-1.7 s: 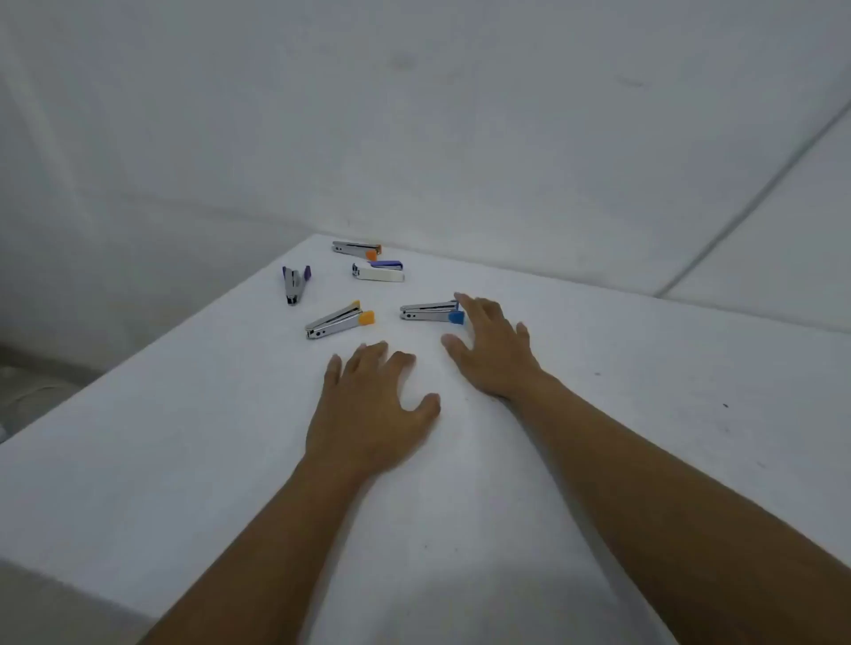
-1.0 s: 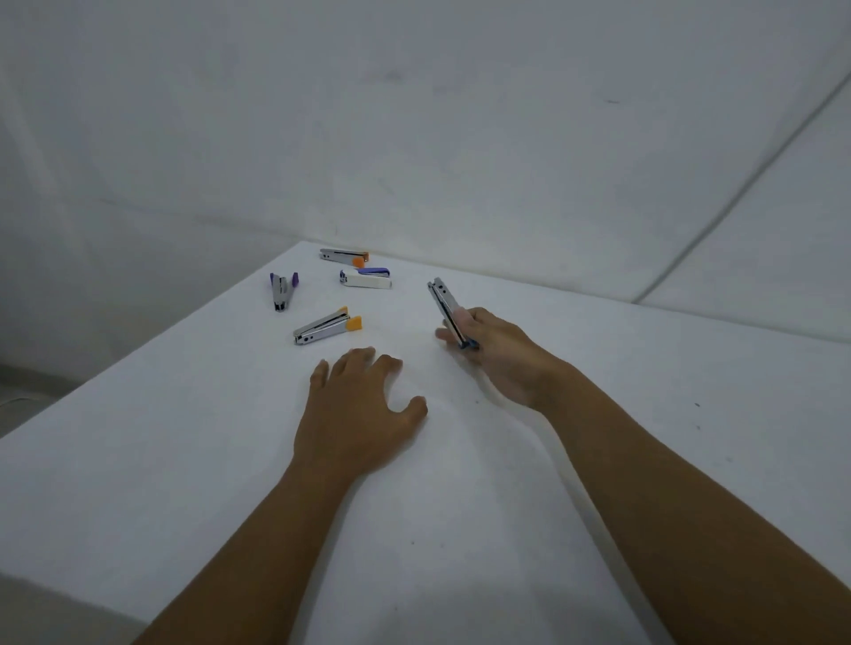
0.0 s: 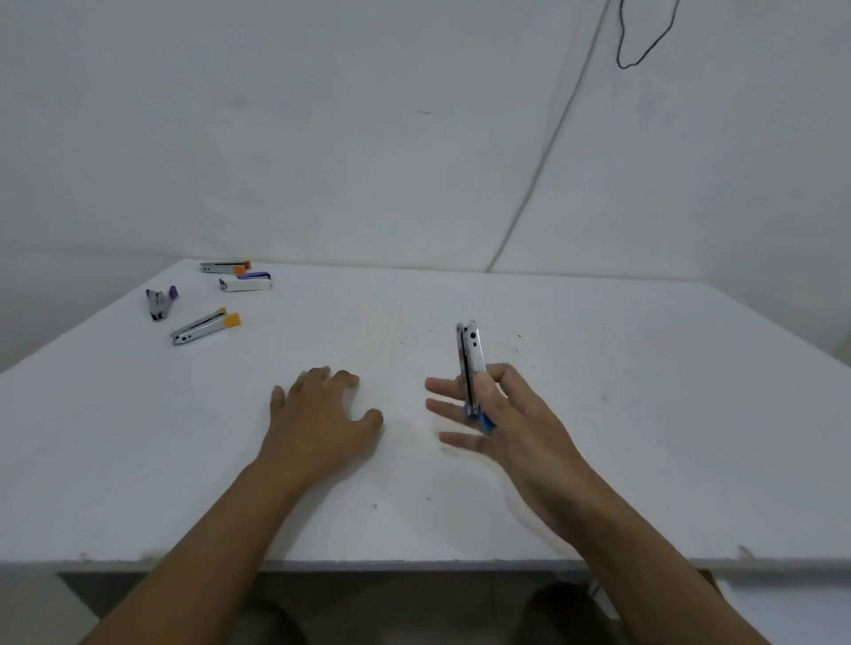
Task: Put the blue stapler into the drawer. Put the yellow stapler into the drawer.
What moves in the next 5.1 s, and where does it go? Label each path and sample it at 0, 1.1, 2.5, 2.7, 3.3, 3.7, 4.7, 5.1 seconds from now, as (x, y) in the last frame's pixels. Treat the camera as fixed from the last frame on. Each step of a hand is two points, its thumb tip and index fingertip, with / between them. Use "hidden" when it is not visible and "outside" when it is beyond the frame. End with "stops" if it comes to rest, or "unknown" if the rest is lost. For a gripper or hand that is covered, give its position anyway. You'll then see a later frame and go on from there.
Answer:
blue and silver stapler: (473, 372) outside hidden hidden hidden hidden hidden hidden
yellow and silver stapler: (203, 326) (203, 326) (203, 326) (203, 326) (219, 324) (221, 308) (274, 337) (404, 386)
left hand: (379, 409)/(357, 376) (731, 536)/(686, 462) (477, 459)/(461, 413) (399, 436)/(388, 388) (216, 336)/(217, 311) (210, 314)/(214, 305) (254, 340)/(290, 330) (407, 407)/(377, 343)
right hand: (485, 369)/(458, 379) outside (552, 483)/(541, 459) (440, 434)/(428, 399) (314, 370)/(318, 345) (314, 369)/(319, 343) (351, 406)/(353, 370) (457, 453)/(456, 405)

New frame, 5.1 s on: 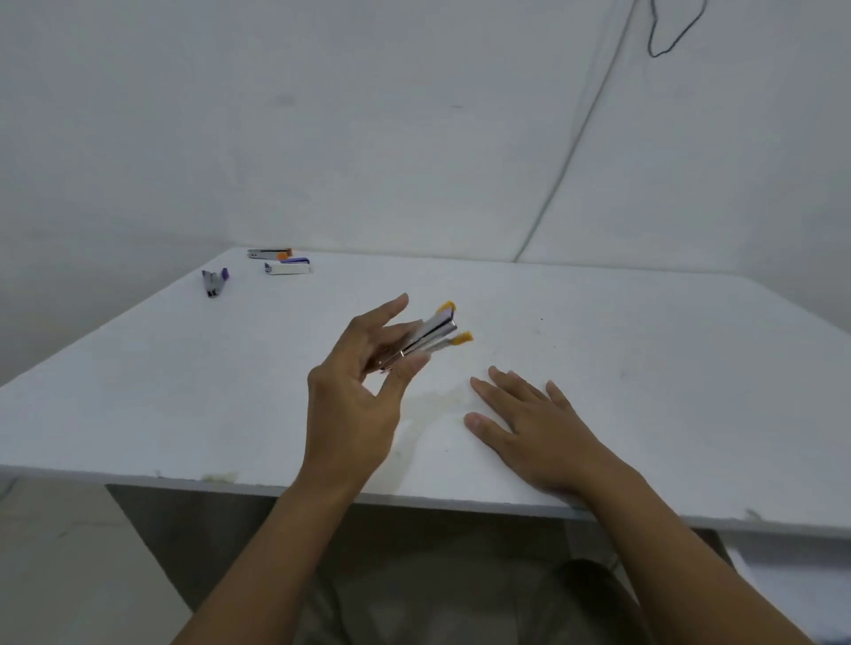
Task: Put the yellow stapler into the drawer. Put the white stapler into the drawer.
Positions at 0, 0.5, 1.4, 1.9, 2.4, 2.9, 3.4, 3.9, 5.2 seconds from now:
yellow and silver stapler: (425, 338) (626, 401) outside outside outside stops
white and indigo stapler: (289, 267) (289, 267) (289, 267) (289, 267) (289, 267) (289, 267) (289, 267) (289, 267) (346, 233)
left hand: (427, 357)/(403, 300) (610, 419)/(598, 352) outside outside (682, 447)/(679, 427) (396, 376)/(403, 362) (321, 320)/(312, 312) (301, 300)/(292, 294) (301, 302)/(294, 293)
right hand: (474, 412)/(475, 374) (649, 459)/(645, 420) outside outside (798, 499)/(789, 463) (504, 398)/(499, 364) (394, 336)/(392, 318) (317, 288)/(318, 270) (361, 237)/(328, 248)

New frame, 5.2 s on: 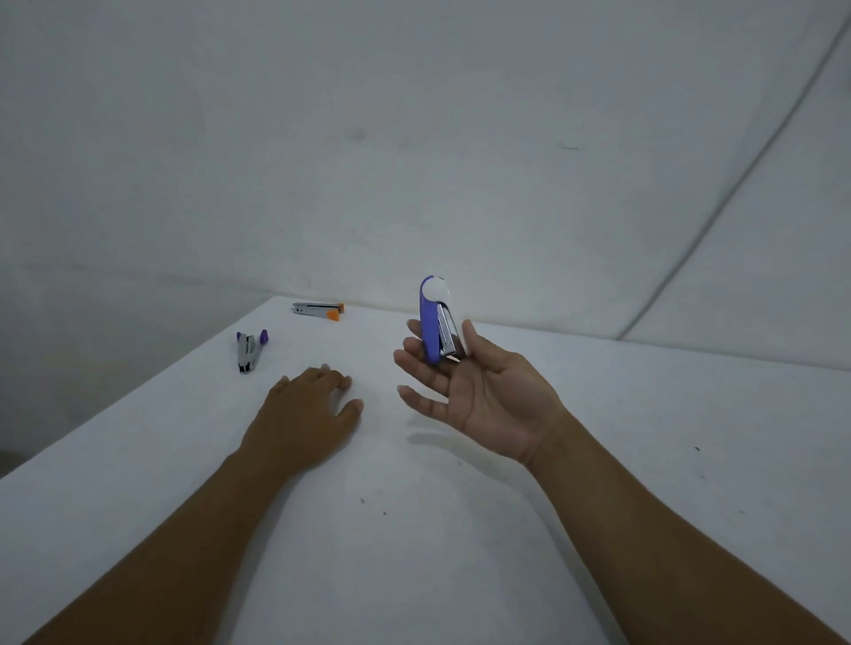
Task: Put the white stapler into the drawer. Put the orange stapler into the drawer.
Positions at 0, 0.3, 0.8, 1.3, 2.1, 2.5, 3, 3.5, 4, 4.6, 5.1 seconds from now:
white and indigo stapler: (440, 321) (514, 349) (779, 522) outside hidden outside outside hidden hidden hidden hidden
left hand: (358, 397)/(348, 377) (378, 429)/(359, 389) (515, 559)/(483, 480) outside/(750, 608) outside outside outside outside (571, 565)/(530, 494) (365, 374)/(355, 341) (331, 312)/(330, 292)
right hand: (458, 325)/(408, 334) (535, 360)/(465, 355) (761, 533)/(712, 462) outside unknown

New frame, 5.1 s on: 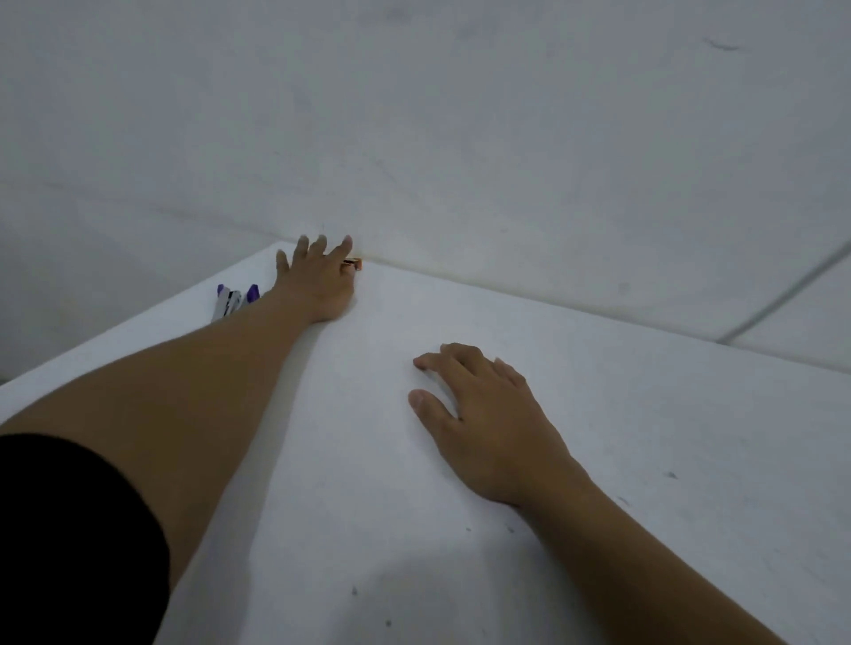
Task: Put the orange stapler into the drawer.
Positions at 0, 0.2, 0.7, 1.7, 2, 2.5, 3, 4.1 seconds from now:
left hand: (345, 268)/(347, 242) (351, 268)/(346, 258) (372, 269)/(375, 272) unknown
right hand: (422, 386)/(416, 356) (421, 385)/(415, 357) (422, 386)/(415, 361) outside/(539, 576) outside unknown

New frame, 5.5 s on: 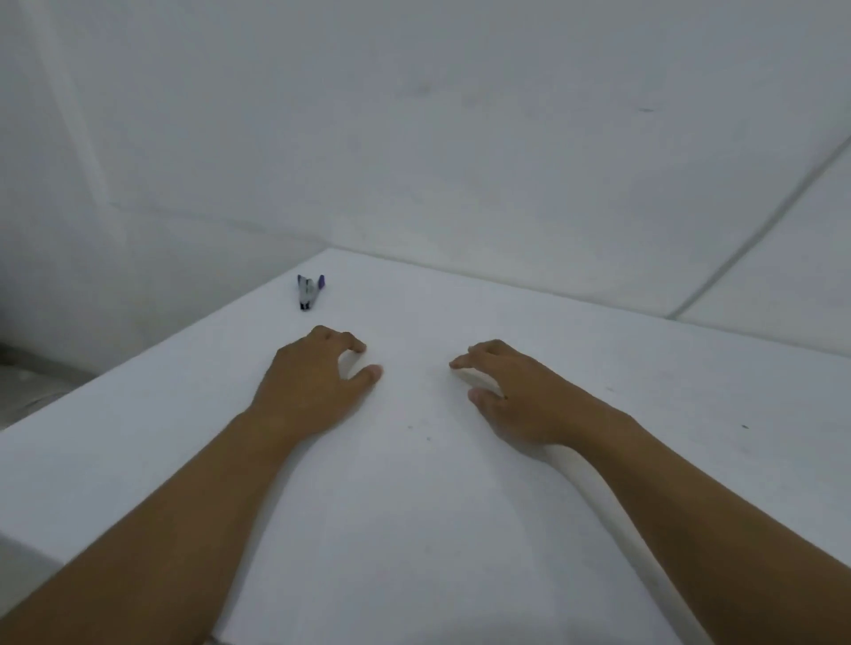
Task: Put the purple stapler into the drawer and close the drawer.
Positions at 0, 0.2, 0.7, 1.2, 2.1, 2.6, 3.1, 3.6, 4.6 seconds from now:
purple and silver stapler: (308, 293) (308, 293) (303, 294) (363, 284) (613, 343) outside outside hidden outside
left hand: (377, 365)/(361, 352) (350, 354)/(335, 341) (347, 345)/(333, 331) (349, 348)/(332, 336) (354, 367)/(334, 359) (525, 459)/(490, 429) outside outside outside
right hand: (472, 389)/(453, 364) (407, 343)/(379, 318) (325, 294)/(292, 294) (373, 290)/(366, 288) (616, 334)/(561, 318) (836, 495)/(819, 443) outside unknown

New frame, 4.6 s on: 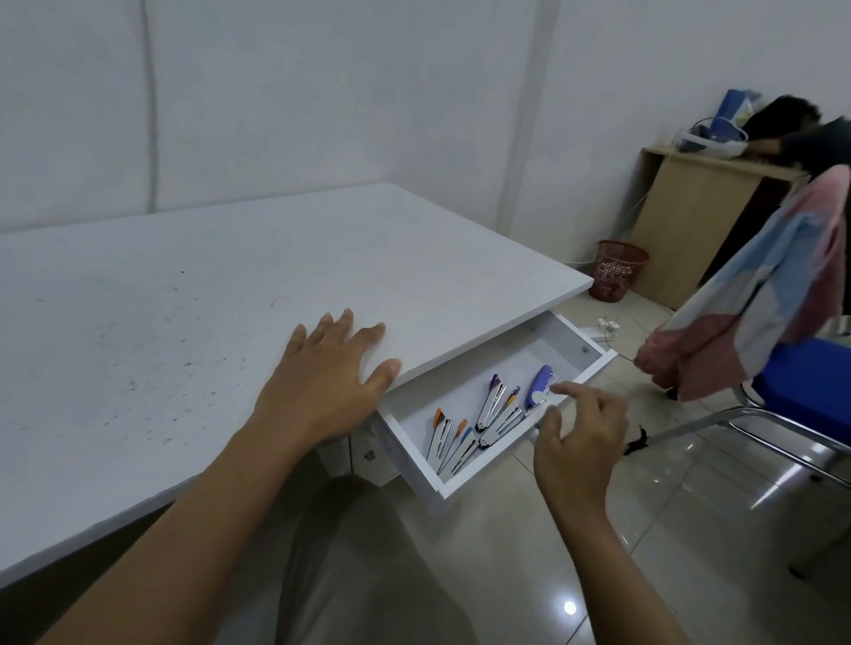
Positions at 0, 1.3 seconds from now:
white desk drawer: (492, 406) (476, 377)
right hand: (552, 409)/(555, 388) (494, 381)/(488, 387)

